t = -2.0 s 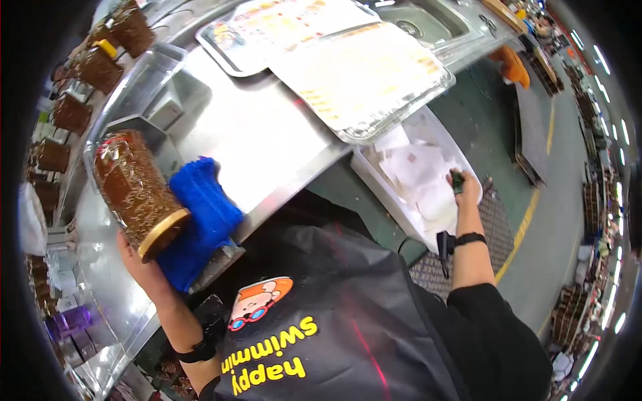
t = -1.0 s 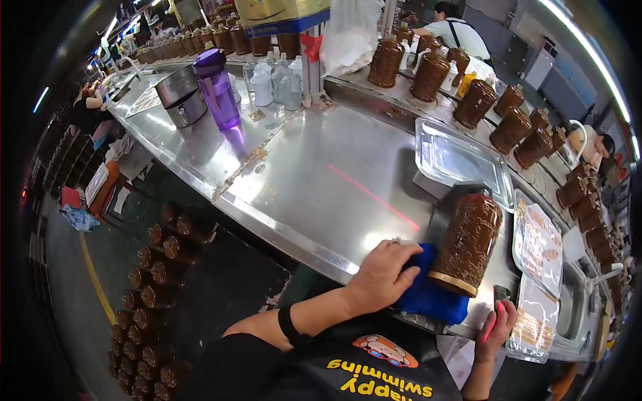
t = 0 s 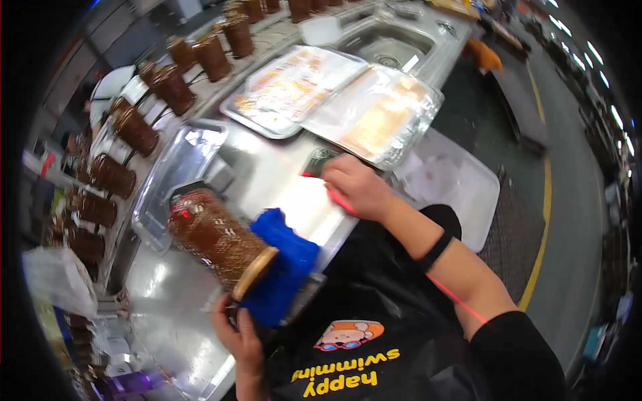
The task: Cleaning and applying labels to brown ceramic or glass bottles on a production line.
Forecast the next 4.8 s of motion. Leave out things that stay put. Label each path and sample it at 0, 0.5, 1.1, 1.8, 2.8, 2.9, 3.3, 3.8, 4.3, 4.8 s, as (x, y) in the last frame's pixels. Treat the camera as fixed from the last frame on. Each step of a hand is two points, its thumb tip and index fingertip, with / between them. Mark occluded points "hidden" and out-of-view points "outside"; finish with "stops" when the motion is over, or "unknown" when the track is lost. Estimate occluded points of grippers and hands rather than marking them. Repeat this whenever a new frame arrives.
small white wiping cloth: (214, 301) (372, 238) hidden hidden (300, 172) (298, 166) (301, 160) (307, 157) hidden hidden
left hand: (240, 313)/(225, 298) (377, 254)/(381, 250) (323, 185)/(312, 170) (300, 179)/(298, 161) (312, 184)/(306, 174) (312, 178)/(305, 167) (315, 170)/(309, 160) (319, 171)/(312, 153) stops
right hand: (327, 188)/(327, 182) (383, 205)/(386, 204) (372, 206)/(366, 208) (360, 194)/(360, 196) (332, 173)/(330, 172) (332, 169)/(329, 170) (327, 159)/(326, 164) (330, 164)/(330, 167) (342, 154)/(347, 146) (321, 149)/(315, 152)

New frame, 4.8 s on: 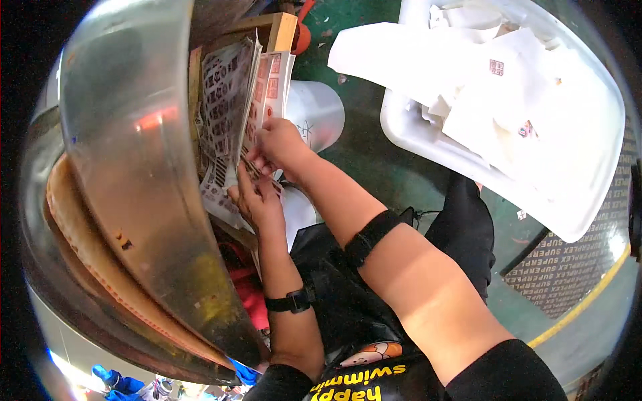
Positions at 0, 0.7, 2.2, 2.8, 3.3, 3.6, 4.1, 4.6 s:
decal sheet with square stamps: (266, 95) (266, 102) (466, 327) (457, 324) (461, 306) hidden hidden (60, 80)
left hand: (265, 173)/(246, 158) (267, 169)/(250, 160) (429, 307)/(452, 282) (424, 302)/(449, 273) (411, 294)/(433, 266) (382, 335)/(436, 278) (377, 315)/(400, 285) (372, 314)/(388, 283)
right hand: (256, 135)/(257, 139) (257, 105)/(267, 103) outside/(475, 372) (448, 400)/(474, 367) (491, 363)/(508, 318) unknown

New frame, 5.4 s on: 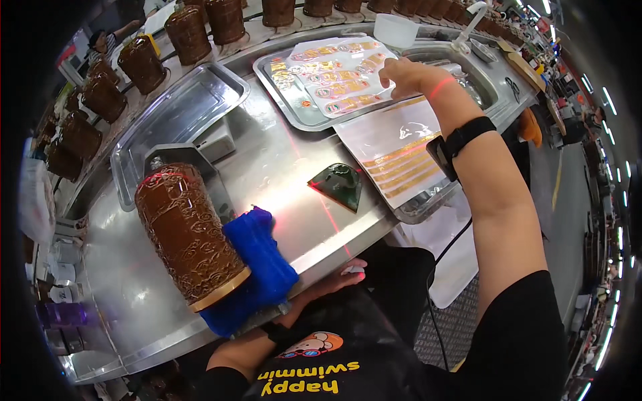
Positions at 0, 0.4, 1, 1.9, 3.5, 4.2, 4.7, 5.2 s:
small white wiping cloth: (353, 270) (353, 270) (353, 271) hidden hidden (311, 140) (313, 133) (313, 134)
wet decal sheet with gold labels: (341, 74) (341, 74) (350, 64) hidden hidden hidden hidden hidden
stack of gold-character label sheets: hidden hidden hidden (385, 154) (375, 128) stops
left hand: (362, 278)/(366, 266) (361, 279)/(365, 267) (362, 276)/(363, 268) (320, 173)/(314, 172) (330, 144)/(320, 142) (317, 129)/(307, 128) (321, 122)/(308, 121) (319, 122)/(312, 121)
right hand: (397, 97)/(389, 86) (405, 92)/(401, 88) (409, 69)/(408, 67) (387, 210)/(383, 207) (375, 201)/(377, 203) (379, 201)/(380, 203) stops

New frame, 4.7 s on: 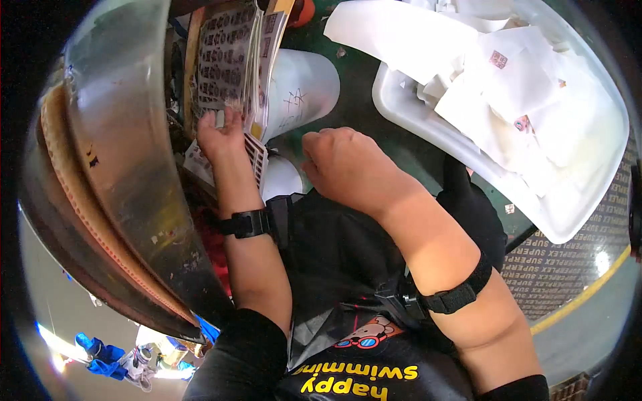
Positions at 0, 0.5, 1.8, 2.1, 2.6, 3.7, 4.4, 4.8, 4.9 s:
left hand: (204, 114)/(209, 111) (207, 111)/(210, 108) (206, 110)/(217, 108) (208, 111)/(221, 102) (200, 108)/(213, 102) (200, 119)/(210, 113) stops

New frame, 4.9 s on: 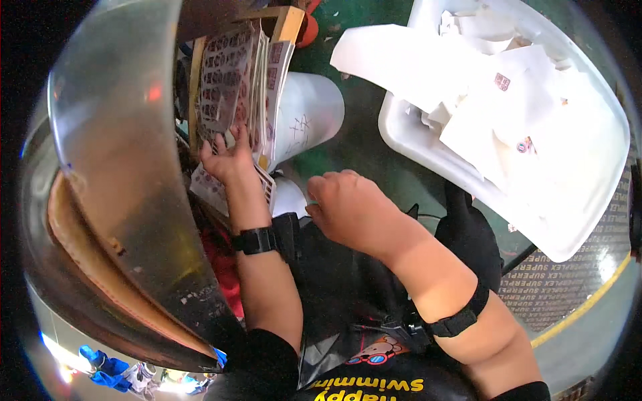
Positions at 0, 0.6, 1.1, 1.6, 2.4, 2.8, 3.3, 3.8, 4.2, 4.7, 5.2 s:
small white wiping cloth: (227, 139) (223, 134) (220, 138) hidden hidden (238, 154) hidden hidden hidden (262, 199) (249, 149)
stack of gold-character label sheets: (227, 80) (227, 77) (224, 77) (231, 77) (229, 78) (225, 79) (227, 77) (228, 75) (225, 78) (257, 120) (285, 127)
left hand: (204, 142)/(216, 135) (198, 138)/(212, 132) (204, 136)/(212, 132) (245, 143)/(245, 139) (238, 143)/(242, 141) (230, 142)/(233, 140) (238, 130)/(242, 127) (248, 124)/(242, 123) (235, 133)/(233, 131) (274, 210)/(274, 203) (294, 157)/(254, 133)
right hand: (321, 206)/(322, 199) (314, 204)/(325, 197) (322, 203)/(325, 197) (319, 202)/(321, 196) (314, 203)/(320, 195) (312, 204)/(321, 195) (318, 202)/(320, 197) (319, 201)/(319, 196) (317, 204)/(319, 196) (278, 162)/(297, 147) (309, 158)/(305, 148)

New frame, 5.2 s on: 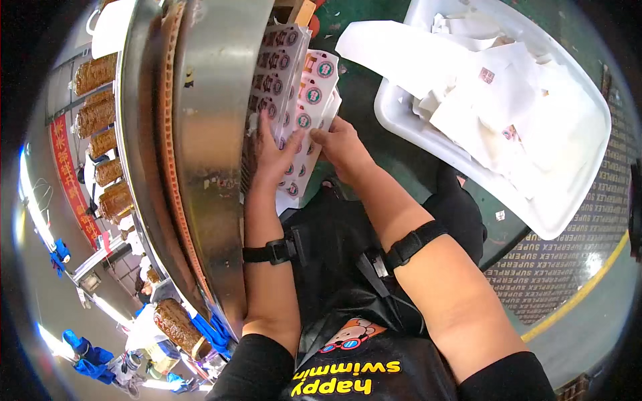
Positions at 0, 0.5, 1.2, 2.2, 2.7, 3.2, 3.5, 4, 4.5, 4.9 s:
small white wiping cloth: (253, 124) (258, 136) (267, 154) (270, 138) hidden hidden hidden hidden hidden (332, 345)
stack of gold-character label sheets: (289, 105) (292, 112) (285, 110) (323, 70) (369, 65) (458, 176) (489, 231) (489, 245) (473, 285) (475, 306)
left hand: (295, 133)/(258, 111) (252, 145)/(242, 134) (284, 164)/(292, 145) (308, 162)/(274, 129) (295, 132)/(298, 111) (376, 220)/(383, 188) (390, 282)/(405, 261) (327, 339)/(352, 326) (340, 357)/(345, 357) (348, 354)/(358, 364)
right hand: (310, 133)/(306, 125) (309, 134)/(308, 122) (310, 131)/(312, 115) (343, 86)/(343, 79) (401, 91)/(404, 70) (562, 245)/(562, 205) (554, 277)/(557, 253) (546, 284)/(554, 262) (536, 289)/(552, 265) (536, 293)/(549, 267)

